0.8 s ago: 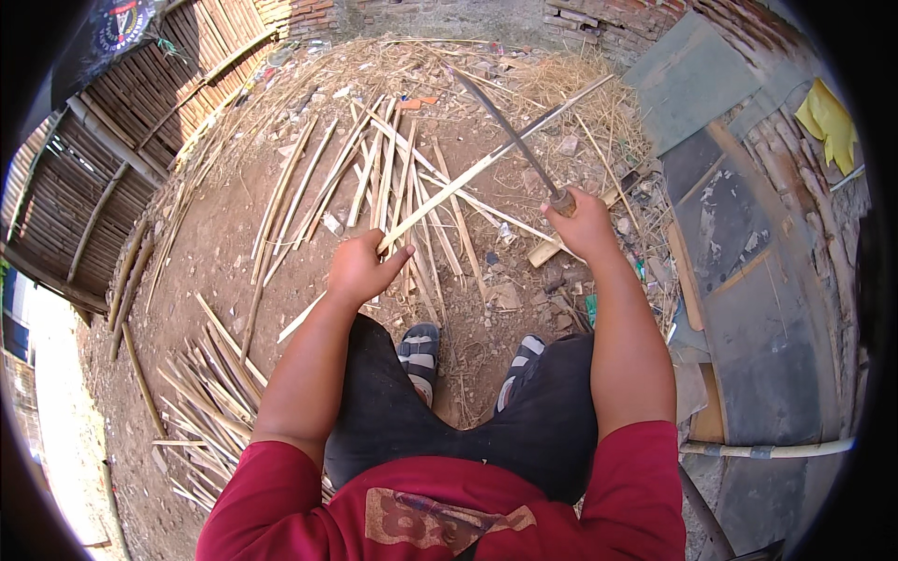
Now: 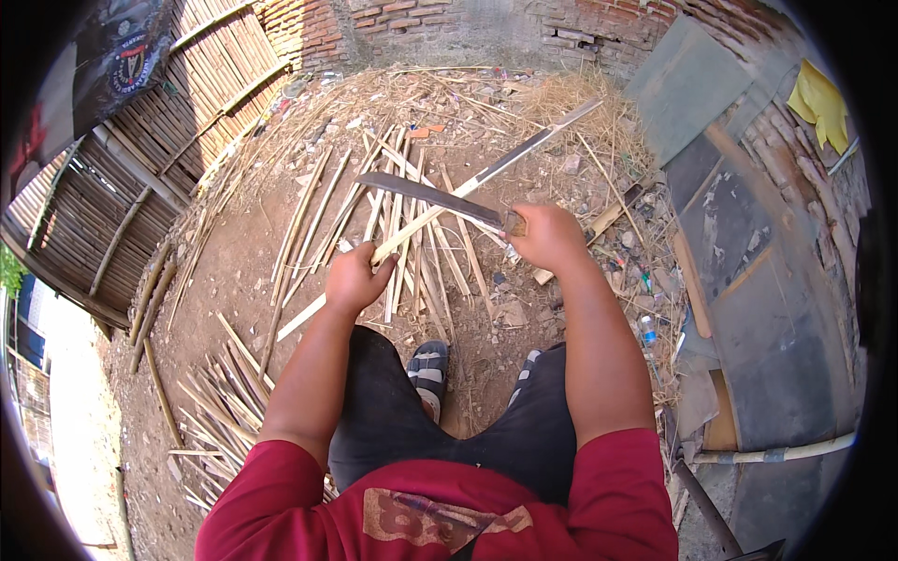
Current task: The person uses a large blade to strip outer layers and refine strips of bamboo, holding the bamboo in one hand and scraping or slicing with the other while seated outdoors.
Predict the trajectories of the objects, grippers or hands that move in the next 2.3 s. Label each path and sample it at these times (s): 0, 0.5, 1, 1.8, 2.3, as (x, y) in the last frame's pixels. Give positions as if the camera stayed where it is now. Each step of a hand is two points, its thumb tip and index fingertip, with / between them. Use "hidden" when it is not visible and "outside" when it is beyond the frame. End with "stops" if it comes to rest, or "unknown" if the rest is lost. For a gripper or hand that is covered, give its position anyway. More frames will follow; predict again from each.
machete with wooden handle: (441, 199) (494, 198) (550, 159) (485, 168) (549, 150)
long bamboo strip: (438, 210) (463, 202) (488, 161) (433, 186) (456, 181)
left hand: (396, 258)/(371, 265) (418, 236)/(391, 232) (444, 203)/(417, 205) (407, 224)/(384, 225) (421, 223)/(395, 225)
right hand: (512, 237)/(515, 210) (544, 253)/(557, 234) (581, 218)/(598, 203) (546, 207)/(560, 200) (582, 217)/(601, 213)

